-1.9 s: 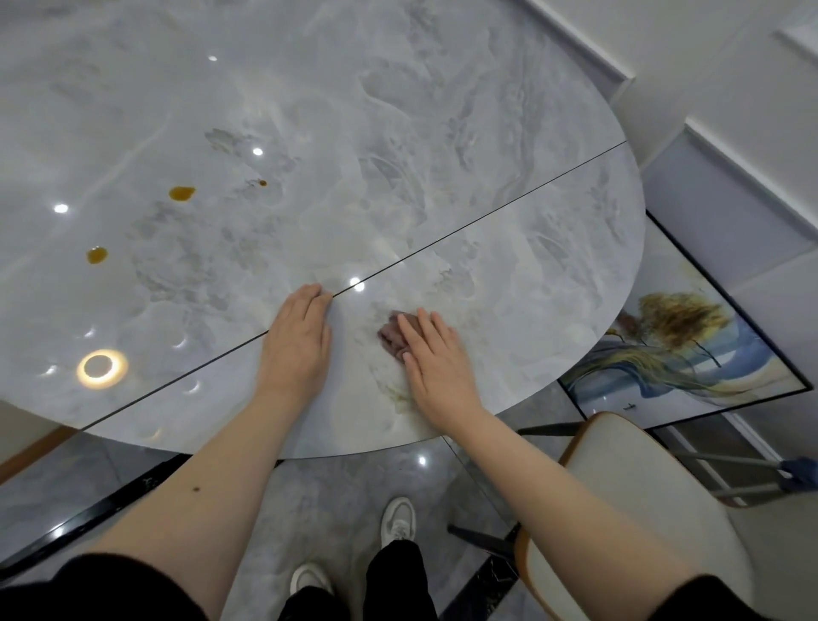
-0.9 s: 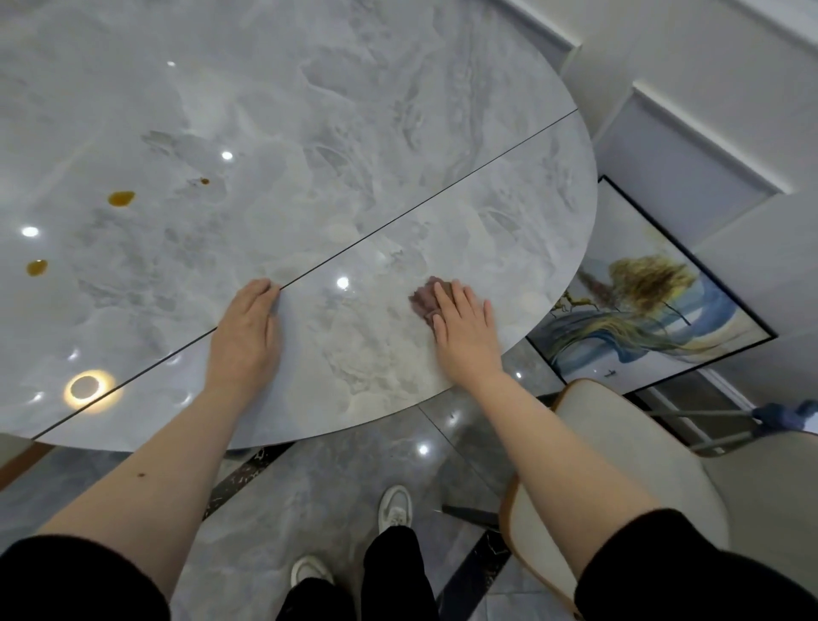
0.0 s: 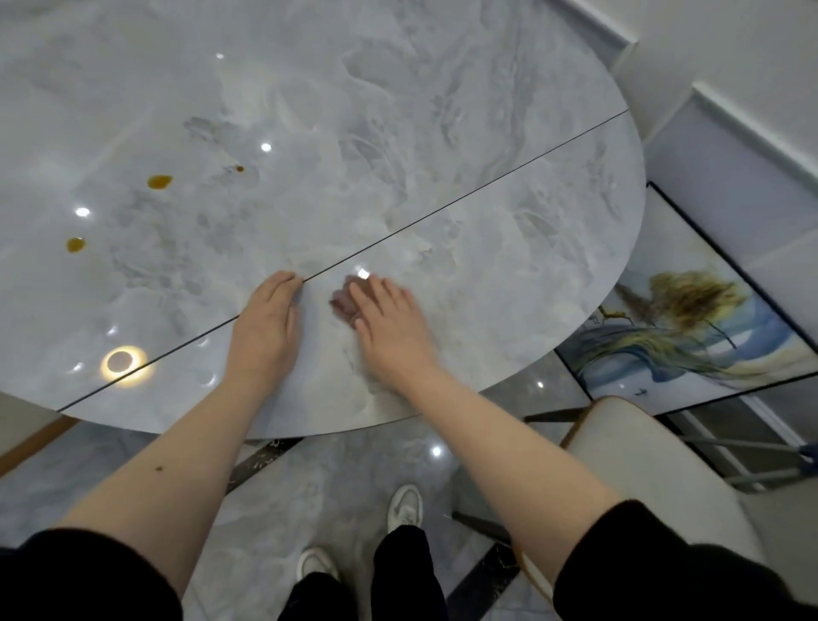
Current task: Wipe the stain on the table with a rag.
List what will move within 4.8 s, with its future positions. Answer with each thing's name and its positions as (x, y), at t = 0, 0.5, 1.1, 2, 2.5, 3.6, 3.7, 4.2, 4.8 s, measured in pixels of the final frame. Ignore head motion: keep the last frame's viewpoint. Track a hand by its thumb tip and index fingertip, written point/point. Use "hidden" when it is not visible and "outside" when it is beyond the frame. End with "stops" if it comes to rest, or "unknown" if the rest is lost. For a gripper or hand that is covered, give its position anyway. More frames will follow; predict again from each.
small mauve-brown rag: (354, 301) (478, 334) (324, 361) (128, 262) (125, 173) (246, 130) (201, 124) (252, 118) (125, 191)
left hand: (292, 302)/(297, 280) (307, 350)/(305, 326) (173, 408)/(175, 374) outside outside (43, 176)/(54, 167) (44, 178)/(55, 167) (40, 173)/(49, 164) outside
right hand: (360, 318)/(357, 291) (490, 342)/(491, 310) (332, 349)/(327, 344) (114, 286)/(123, 268) (133, 212)/(119, 182) (242, 175)/(245, 152) (193, 163)/(192, 142) (246, 142)/(251, 128) (149, 221)/(116, 203)

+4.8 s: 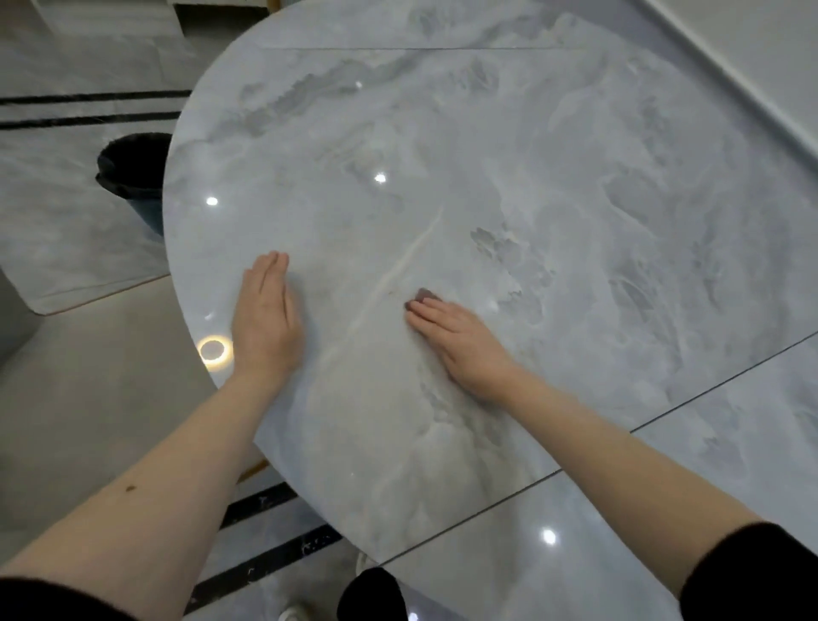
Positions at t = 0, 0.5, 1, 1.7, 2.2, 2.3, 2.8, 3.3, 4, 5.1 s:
small mauve-brown rag: (426, 303) (300, 345) (390, 338) (249, 494) outside hidden hidden hidden outside outside
left hand: (279, 286)/(279, 257) (222, 346)/(219, 307) (219, 382)/(217, 341) (175, 502)/(195, 505) unknown
right hand: (439, 336)/(414, 312) (302, 388)/(281, 363) (379, 392)/(374, 346) (251, 505)/(241, 435) unknown

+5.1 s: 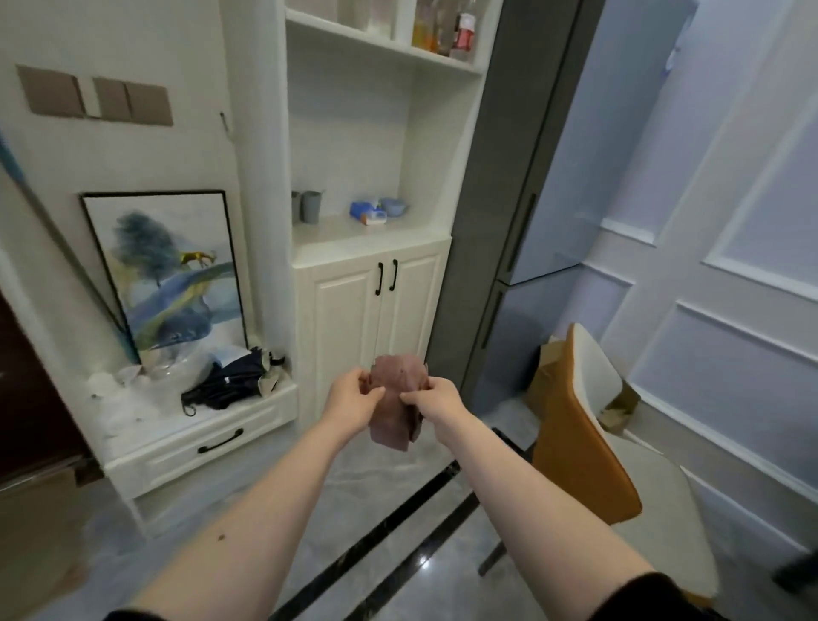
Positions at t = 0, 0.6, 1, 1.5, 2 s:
small mauve-brown rag: (396, 399) (428, 258) (431, 229) (434, 218) (427, 224)
left hand: (382, 389)/(378, 386) (419, 251)/(418, 249) (423, 218)/(420, 218) (425, 211)/(423, 211) (411, 212)/(406, 215)
right hand: (400, 399)/(402, 391) (433, 255)/(431, 251) (436, 222)/(446, 219) (438, 212)/(437, 203) (428, 212)/(425, 209)

